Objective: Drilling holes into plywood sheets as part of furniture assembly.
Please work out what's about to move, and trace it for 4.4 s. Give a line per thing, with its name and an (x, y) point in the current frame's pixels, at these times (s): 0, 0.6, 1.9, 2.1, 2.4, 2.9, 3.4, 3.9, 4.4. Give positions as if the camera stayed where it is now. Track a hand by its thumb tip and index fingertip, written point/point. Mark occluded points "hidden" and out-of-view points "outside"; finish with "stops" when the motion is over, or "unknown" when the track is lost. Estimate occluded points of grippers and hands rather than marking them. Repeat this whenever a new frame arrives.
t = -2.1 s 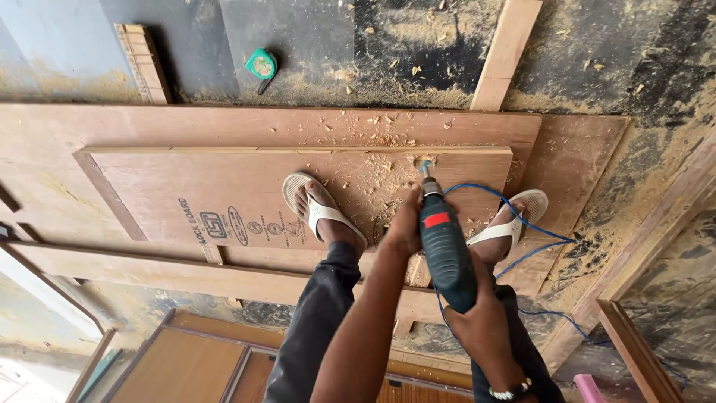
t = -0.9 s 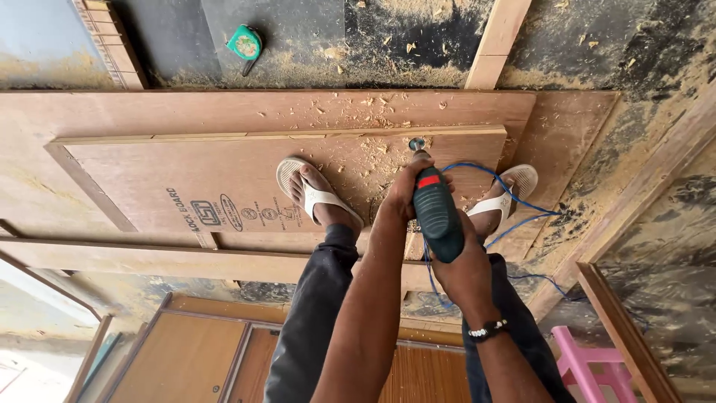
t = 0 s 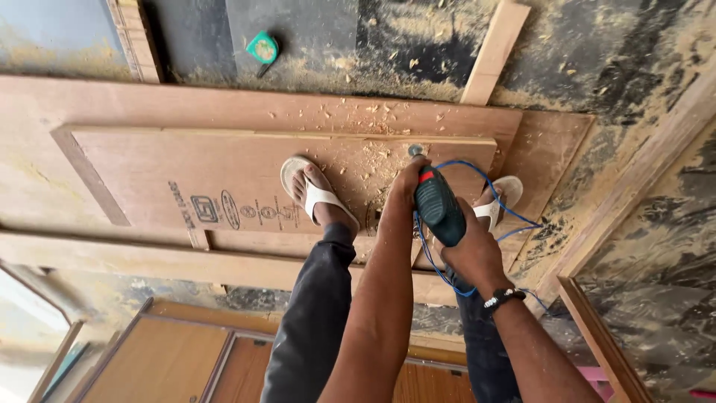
dark green corded electric drill: (437, 201) (324, 297) (54, 348) (52, 304) (48, 239) (74, 215) (77, 209) (79, 208) (49, 192)
left hand: (428, 160)/(432, 174) (328, 221)/(332, 234) (58, 268)/(90, 278) (59, 229)/(92, 236) (68, 182)/(99, 200) (86, 166)/(107, 184) (90, 162)/(110, 180) (91, 160)/(113, 180) (46, 208)/(63, 191)
right hand: (441, 248)/(463, 198) (348, 371)/(347, 299) outside/(22, 373) outside/(13, 315) outside/(25, 243) (31, 260)/(73, 216) (33, 253)/(75, 211) (32, 249)/(72, 209) (30, 239)/(74, 199)

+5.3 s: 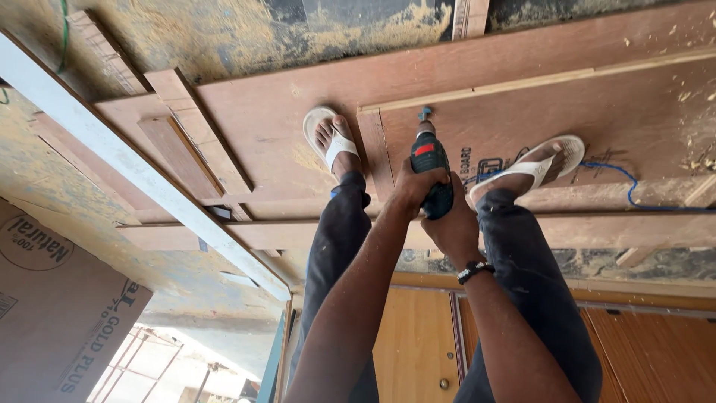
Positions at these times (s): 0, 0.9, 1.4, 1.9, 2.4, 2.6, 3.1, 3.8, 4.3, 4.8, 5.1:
dark green corded electric drill: (431, 165) (433, 169) (431, 168) (432, 169) (431, 167) (431, 167) (421, 168) (446, 159) (430, 162) stops
left hand: (446, 179)/(421, 161) (426, 231)/(452, 224) (427, 225)/(456, 220) (461, 223)/(445, 216) (454, 212)/(444, 205) (461, 195)/(446, 199) (471, 215)/(481, 225) (486, 200)/(499, 197) (469, 204)/(469, 195) (462, 207)/(467, 200) (435, 201)/(447, 195)
right hand: (427, 221)/(455, 172) (426, 215)/(450, 169) (424, 216)/(451, 172) (426, 218)/(450, 172) (423, 215)/(449, 171) (424, 214)/(451, 167) (434, 220)/(447, 163) (445, 203)/(465, 152) (428, 214)/(458, 157) stops

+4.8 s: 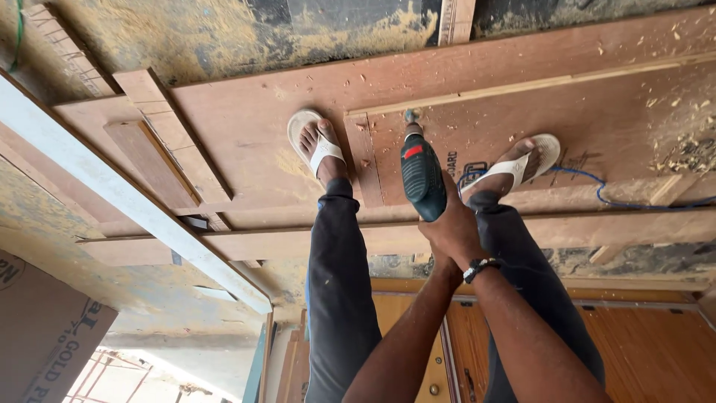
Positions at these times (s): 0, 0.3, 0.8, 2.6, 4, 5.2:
dark green corded electric drill: (422, 171) (423, 176) (425, 188) outside outside outside
left hand: (452, 223)/(456, 217) (425, 217)/(436, 211) (419, 142)/(430, 156) outside outside outside
right hand: (424, 228)/(450, 172) (419, 229)/(449, 174) (421, 236)/(451, 187) outside outside outside

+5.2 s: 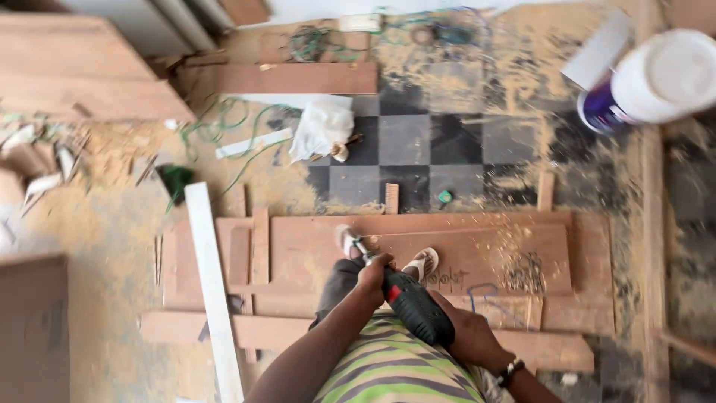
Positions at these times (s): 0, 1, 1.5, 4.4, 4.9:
dark green corded electric drill: (412, 305) (419, 283) (409, 276) (366, 247) (345, 254)
left hand: (390, 255)/(389, 262) (396, 240)/(396, 247) (384, 231)/(388, 242) (343, 229)/(344, 237) (313, 236)/(319, 244)
right hand: (434, 336)/(430, 287) (445, 306)/(441, 263) (452, 305)/(449, 263) unknown

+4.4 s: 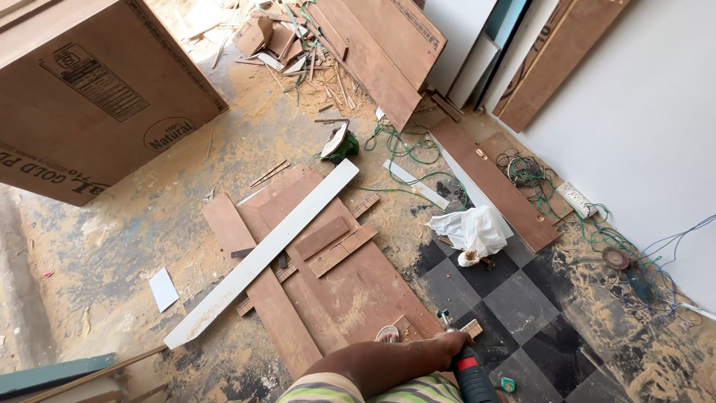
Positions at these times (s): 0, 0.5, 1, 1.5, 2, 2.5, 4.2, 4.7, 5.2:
dark green corded electric drill: (472, 375) (454, 362) outside outside (407, 320) (389, 348) outside (401, 389) (399, 379)
left hand: (470, 341)/(459, 345) (447, 321)/(439, 328) (447, 346)/(443, 358) (478, 354)/(470, 364) (421, 295)/(420, 305) (382, 324)/(387, 346) (295, 317)/(295, 311) unknown

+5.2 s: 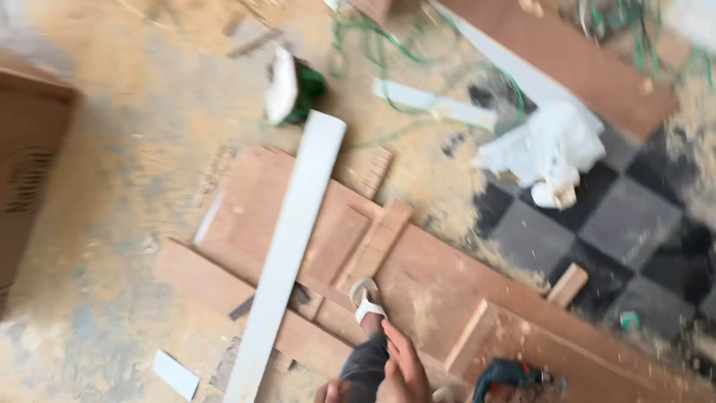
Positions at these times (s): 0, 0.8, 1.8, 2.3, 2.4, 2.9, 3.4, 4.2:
right hand: (391, 362)/(390, 325) (363, 34)/(352, 13) (359, 361)/(351, 379) (450, 215)/(450, 221) (460, 199)/(462, 206) outside outside outside

